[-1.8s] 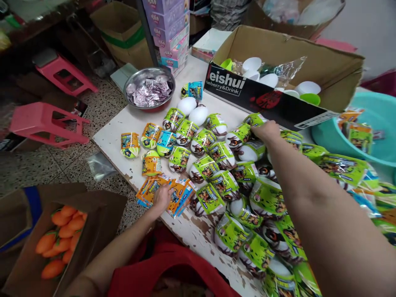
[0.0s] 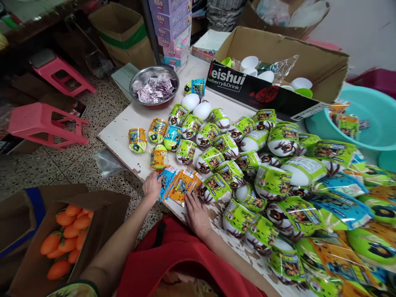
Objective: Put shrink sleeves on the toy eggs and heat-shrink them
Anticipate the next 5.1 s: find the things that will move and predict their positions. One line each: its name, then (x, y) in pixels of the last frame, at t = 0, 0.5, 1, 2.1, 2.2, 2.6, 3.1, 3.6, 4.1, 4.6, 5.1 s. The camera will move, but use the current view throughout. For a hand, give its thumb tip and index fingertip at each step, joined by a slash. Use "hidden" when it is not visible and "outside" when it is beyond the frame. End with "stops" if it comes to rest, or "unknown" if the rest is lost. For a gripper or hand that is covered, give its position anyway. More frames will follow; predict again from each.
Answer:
white toy egg: (202, 111) (202, 111) (202, 111) (202, 111) (202, 111) (202, 111) (202, 111) (202, 111) (202, 111) (201, 108) (216, 175)
green shrink sleeve: hidden hidden hidden (172, 186) (168, 184) (176, 187) (191, 180) (193, 161) (175, 153) (160, 158) (177, 158)
left hand: (162, 176)/(159, 175) (172, 181)/(172, 181) (173, 182)/(172, 184) (167, 179)/(164, 185) (165, 178)/(163, 184) (172, 180)/(168, 187) (186, 169)/(182, 176) (187, 156)/(184, 162) (172, 141)/(173, 143) (158, 150)/(155, 148) (174, 149)/(177, 147)
right hand: (188, 213)/(184, 197) (190, 213)/(187, 197) (183, 194)/(185, 188) (183, 191)/(184, 190) (184, 190)/(186, 189) (186, 195)/(188, 189) (193, 175)/(192, 180) (203, 162)/(203, 167) (195, 138)/(193, 139) (203, 115)/(200, 102) (239, 163)/(211, 159)

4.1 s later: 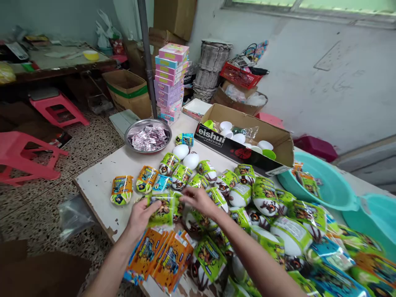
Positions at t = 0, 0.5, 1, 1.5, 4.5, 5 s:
white toy egg: (191, 161) (190, 159) (208, 248) outside (241, 201) (241, 201)
green shrink sleeve: (163, 209) (145, 216) (165, 218) (174, 266) (244, 198) (244, 198)
stack of colorful shrink sleeves: (160, 256) (160, 256) (160, 256) (160, 256) hidden (148, 256)
left hand: (162, 200)/(162, 201) (145, 208)/(141, 203) (165, 218)/(167, 211) (191, 296)/(197, 285) unknown
right hand: (185, 194)/(182, 193) (193, 166)/(190, 154) (232, 237)/(203, 225) outside (176, 264)/(174, 274) (176, 262)/(175, 272)

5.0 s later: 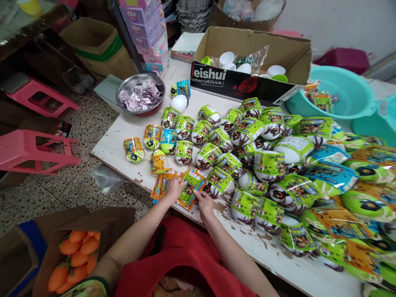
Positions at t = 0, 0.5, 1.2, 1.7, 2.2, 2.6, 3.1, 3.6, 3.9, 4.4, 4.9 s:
white toy egg: (179, 104) (179, 104) (179, 104) (179, 104) (192, 98) (184, 173) (185, 200) (190, 225) (187, 224) (191, 214) (197, 169)
green shrink sleeve: (190, 189) (184, 189) (181, 159) (140, 146) (139, 152) (164, 155) (181, 184) (191, 214) (187, 219) (190, 216) (197, 165)
left hand: (185, 182)/(183, 186) (180, 183)/(179, 186) (172, 153)/(169, 160) (130, 138)/(133, 137) (133, 148)/(136, 146) (162, 146)/(167, 146) (177, 177)/(179, 169) (183, 238)/(192, 207) (180, 248)/(187, 214) (182, 238)/(188, 206) (194, 175)/(195, 163)
right hand: (194, 188)/(196, 195) (193, 196)/(196, 192) (188, 159)/(190, 164) (182, 106)/(175, 98) (187, 100)/(192, 99) (187, 173)/(183, 165) (188, 206)/(182, 185) (197, 237)/(188, 208) (190, 245)/(185, 217) (191, 238)/(190, 213) (207, 170)/(205, 159)

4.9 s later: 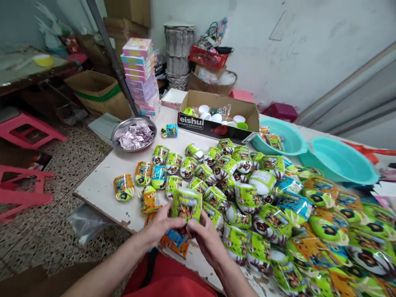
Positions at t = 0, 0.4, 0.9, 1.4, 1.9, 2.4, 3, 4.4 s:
white toy egg: (186, 209) (182, 146) (178, 146) stops
green shrink sleeve: (186, 205) (183, 144) (180, 143) stops
stack of colorful shrink sleeves: (172, 237) (172, 237) (173, 225) (170, 228) (171, 229) (171, 227) (171, 223) (172, 224)
left hand: (184, 216)/(184, 202) (187, 148)/(178, 142) (177, 220)/(174, 215) (179, 225)/(177, 222) (177, 224)/(177, 219) (184, 228)/(178, 221) (176, 223)/(175, 226) (176, 211)/(173, 213)
right hand: (195, 211)/(193, 198) (195, 243)/(194, 240) (189, 230)/(190, 229) (188, 235)/(191, 231) (188, 237)/(190, 237) (176, 243)/(177, 235) (174, 239)/(176, 229) (180, 222)/(180, 228)

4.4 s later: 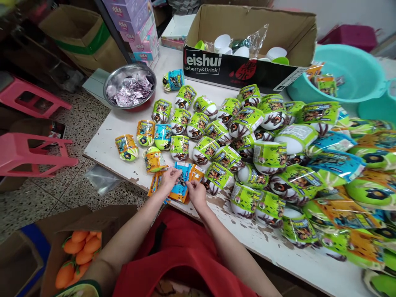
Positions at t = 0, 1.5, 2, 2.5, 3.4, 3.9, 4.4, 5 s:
stack of colorful shrink sleeves: (178, 182) (178, 183) (177, 185) (178, 185) (177, 187) (167, 191) (170, 186) (179, 183)
left hand: (182, 171)/(179, 173) (192, 175)/(192, 166) (193, 184)/(194, 176) (192, 180)/(192, 168) (193, 184)/(197, 179) (162, 182)/(158, 176) (166, 183)/(160, 178) (170, 188)/(175, 182)
right hand: (186, 181)/(186, 186) (191, 188)/(195, 187) unknown

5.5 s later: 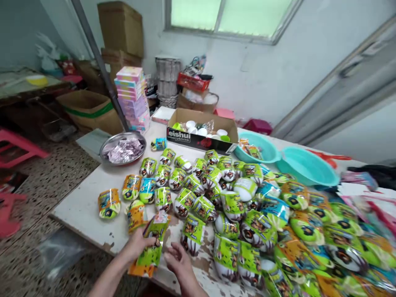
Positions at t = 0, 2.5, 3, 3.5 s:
stack of colorful shrink sleeves: (150, 245) (250, 148) stops
left hand: (157, 240)/(160, 234) (172, 178)/(168, 180) (99, 184)/(87, 184) (110, 165)/(102, 161)

